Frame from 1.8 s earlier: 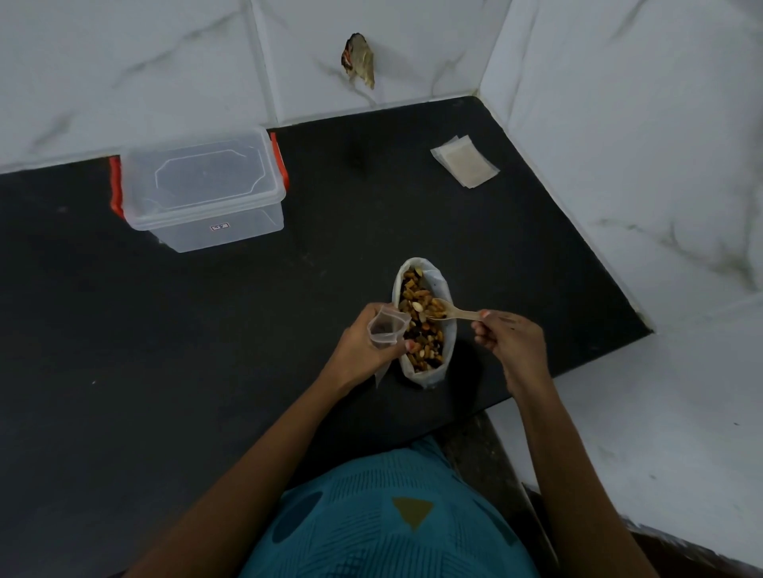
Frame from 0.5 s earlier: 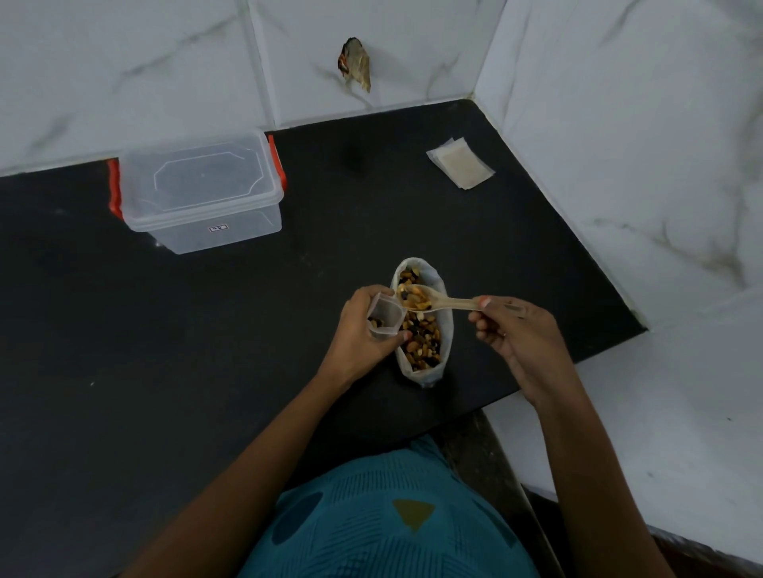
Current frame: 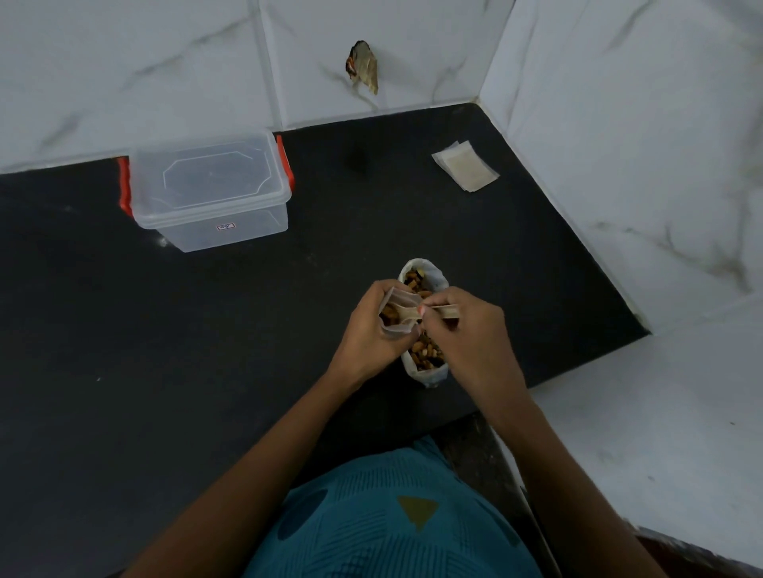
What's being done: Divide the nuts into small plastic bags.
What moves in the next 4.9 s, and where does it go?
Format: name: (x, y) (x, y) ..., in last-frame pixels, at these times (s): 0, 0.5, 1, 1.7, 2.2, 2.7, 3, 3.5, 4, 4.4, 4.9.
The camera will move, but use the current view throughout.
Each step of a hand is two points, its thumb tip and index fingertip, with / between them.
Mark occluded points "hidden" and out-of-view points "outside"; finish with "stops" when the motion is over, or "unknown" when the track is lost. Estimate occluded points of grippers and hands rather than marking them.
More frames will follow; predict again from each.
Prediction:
wooden spoon: (424, 312) (422, 309) (468, 293) (455, 321) (460, 323) (464, 319) (468, 318) (445, 309) (420, 311) (427, 310) (417, 323)
small clear zip bag: (398, 313) (394, 311) (387, 313) (389, 329) (391, 328) (391, 329) (390, 327) (395, 314) (395, 310) (397, 310) (402, 321)
left hand: (421, 324)/(411, 291) (417, 323)/(405, 288) (406, 326)/(395, 295) (406, 338)/(398, 309) (407, 339)/(402, 310) (409, 341)/(402, 307) (409, 340)/(399, 311) (415, 326)/(404, 295) (414, 322)/(405, 291) (417, 325)/(404, 285) (434, 334)/(418, 290)
right hand: (428, 302)/(418, 298) (430, 310)/(424, 307) (485, 296)/(480, 286) (468, 325)/(459, 324) (482, 322)/(476, 321) (488, 322)/(483, 320) (493, 321)/(486, 319) (471, 306)/(458, 304) (432, 321)/(423, 314) (442, 314)/(432, 305) (422, 326)/(417, 324)

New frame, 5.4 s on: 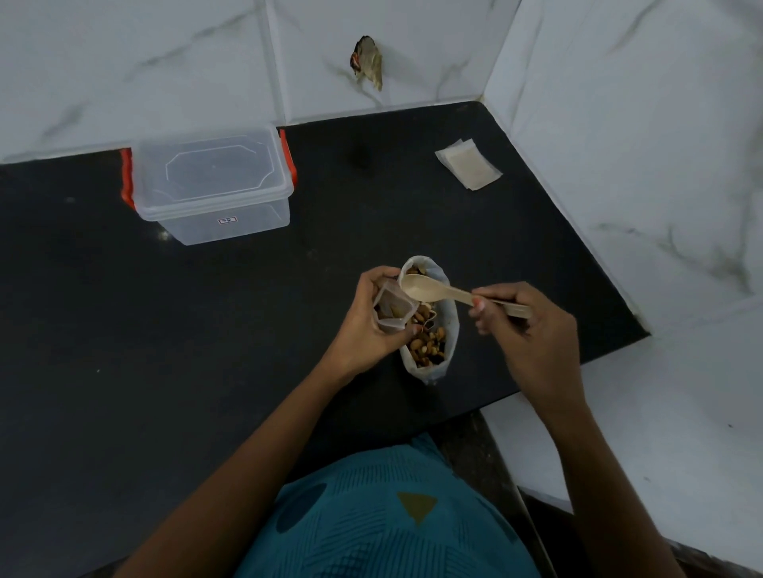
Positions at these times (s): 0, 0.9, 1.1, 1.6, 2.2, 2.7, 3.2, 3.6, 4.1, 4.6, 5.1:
wooden spoon: (460, 296) (435, 332) (435, 346) stops
small clear zip bag: (393, 305) (386, 304) (392, 305) (407, 289) (416, 287) (411, 280) (399, 270) (398, 266) (413, 271) (419, 268) (416, 265)
left hand: (413, 329)/(398, 274) (407, 323)/(390, 269) (425, 326)/(400, 270) (388, 263)/(396, 255) (392, 247)/(399, 239) (418, 257)/(411, 230) (404, 247)/(401, 233) (403, 245)/(400, 232) (398, 242)/(401, 229) (405, 246)/(411, 229) (402, 239)/(406, 238)
right hand: (478, 301)/(472, 289) (428, 363)/(431, 346) (423, 326)/(421, 301) (432, 279)/(424, 262) (430, 259)/(439, 236) (430, 251)/(427, 243) (430, 242)/(425, 234) (420, 243)/(413, 235) (430, 240)/(420, 232) (419, 246)/(419, 235) (411, 248)/(403, 240)

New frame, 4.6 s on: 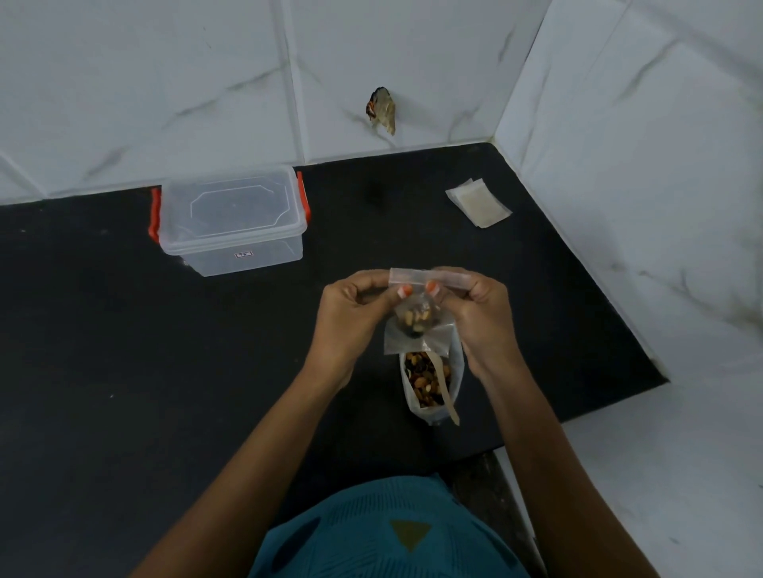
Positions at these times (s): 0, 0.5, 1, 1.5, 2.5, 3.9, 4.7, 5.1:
small clear zip bag: (420, 311) (418, 307) (405, 297) (407, 269) (361, 204) stops
small clear zip bag: hidden hidden hidden hidden (477, 194) (475, 200) (479, 196) (492, 204)
left hand: (406, 289)/(413, 273) (404, 282)/(407, 281) (383, 269)/(388, 271) (376, 247)/(389, 243) (357, 199)/(336, 188) (454, 206)/(454, 209) (468, 195)/(467, 198) (474, 197)/(472, 197)
right hand: (422, 288)/(421, 279) (413, 290)/(406, 282) (432, 274)/(419, 265) (433, 245)/(426, 239) (374, 193)/(371, 184) (491, 199)/(490, 190) (490, 195)/(495, 187) (489, 186)/(486, 185)

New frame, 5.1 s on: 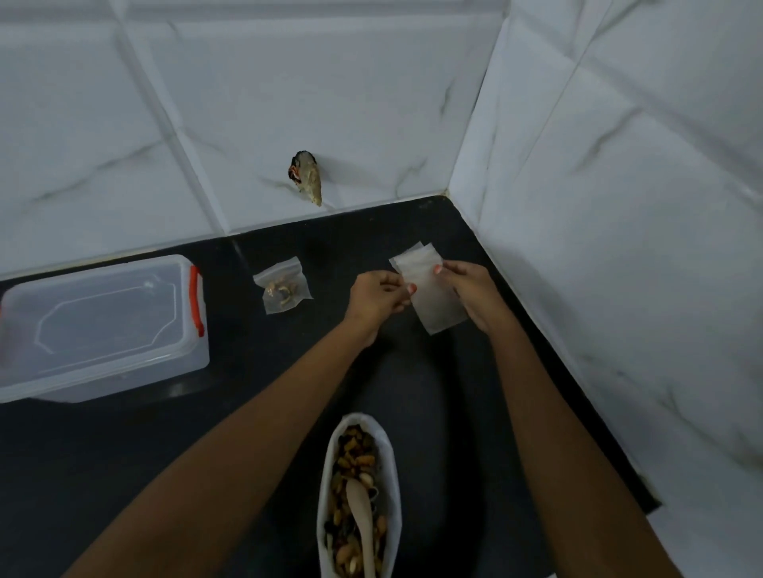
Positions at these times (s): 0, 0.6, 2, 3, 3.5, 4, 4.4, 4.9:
wooden spoon: (365, 533) (365, 533) (365, 533) (365, 533) (365, 533) (365, 533) (380, 506) (397, 485)
small clear zip bag: (434, 297) (315, 462) outside (242, 577) outside outside (250, 573) outside
left hand: (414, 285)/(411, 285) (304, 400)/(314, 397) (242, 541)/(249, 527) outside/(266, 482) (289, 570)/(254, 503) (298, 557)/(259, 514) (304, 565)/(281, 515) (312, 569)/(304, 513)
right hand: (434, 266)/(432, 262) (346, 398)/(339, 392) (259, 538)/(248, 538) (250, 545)/(278, 479) (222, 565)/(251, 491) (290, 532)/(274, 517) outside/(364, 558) (381, 540)/(384, 516)

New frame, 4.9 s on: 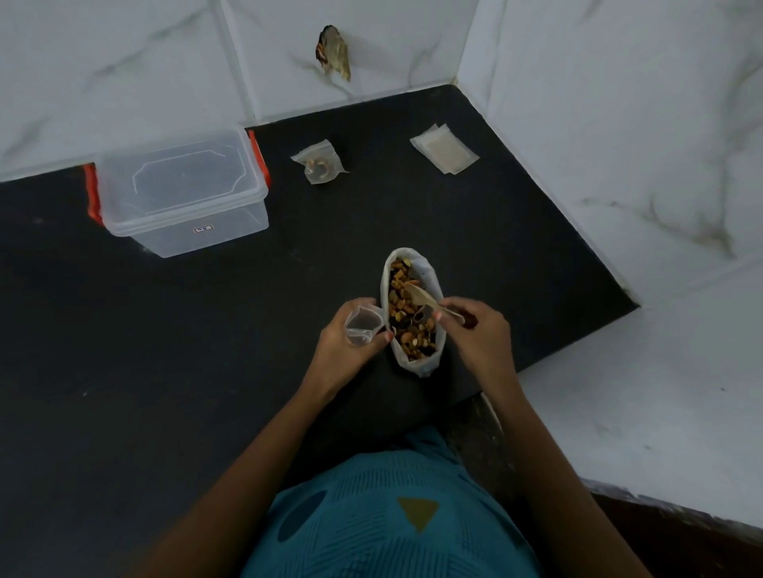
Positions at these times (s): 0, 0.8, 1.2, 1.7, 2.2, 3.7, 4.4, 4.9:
wooden spoon: (436, 306) (429, 322) (444, 334) (451, 308) (446, 315) (448, 298) (405, 316) (428, 295)
small clear zip bag: (364, 325) (371, 327) (373, 325) (376, 327) (377, 327) (386, 308) (391, 301) (383, 300)
left hand: (391, 332)/(378, 300) (393, 335)/(396, 316) (396, 334)/(396, 312) (398, 337)/(395, 312) (400, 337)/(394, 308) (410, 328)/(388, 284) (422, 315)/(405, 285) (418, 314)/(392, 275)
right hand: (439, 310)/(439, 298) (435, 340)/(430, 332) (464, 336)/(451, 335) (467, 314)/(456, 311) (463, 312)/(456, 313) (480, 288)/(468, 295) (409, 316)/(399, 308) (448, 298)/(437, 285)

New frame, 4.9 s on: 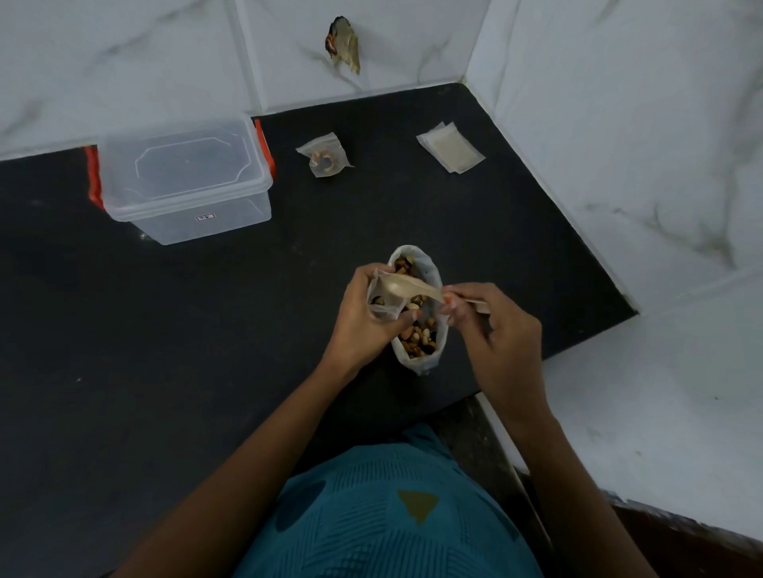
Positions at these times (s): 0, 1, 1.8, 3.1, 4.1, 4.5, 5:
wooden spoon: (434, 293) (444, 300) (453, 305) (419, 300) (472, 293) (447, 298) (444, 299)
small clear zip bag: (385, 297) (376, 308) (377, 309) (398, 292) (365, 303) (373, 308) (376, 309)
left hand: (420, 312)/(395, 272) (402, 319)/(387, 287) (405, 320)/(390, 287) (433, 304)/(408, 273) (390, 315)/(373, 282) (396, 319)/(381, 285) (400, 319)/(385, 288)
right hand: (453, 297)/(441, 284) (458, 296)/(450, 295) (480, 303)/(471, 303) (425, 299)/(415, 295) (494, 285)/(484, 284) (455, 302)/(452, 296) (461, 292)/(449, 293)

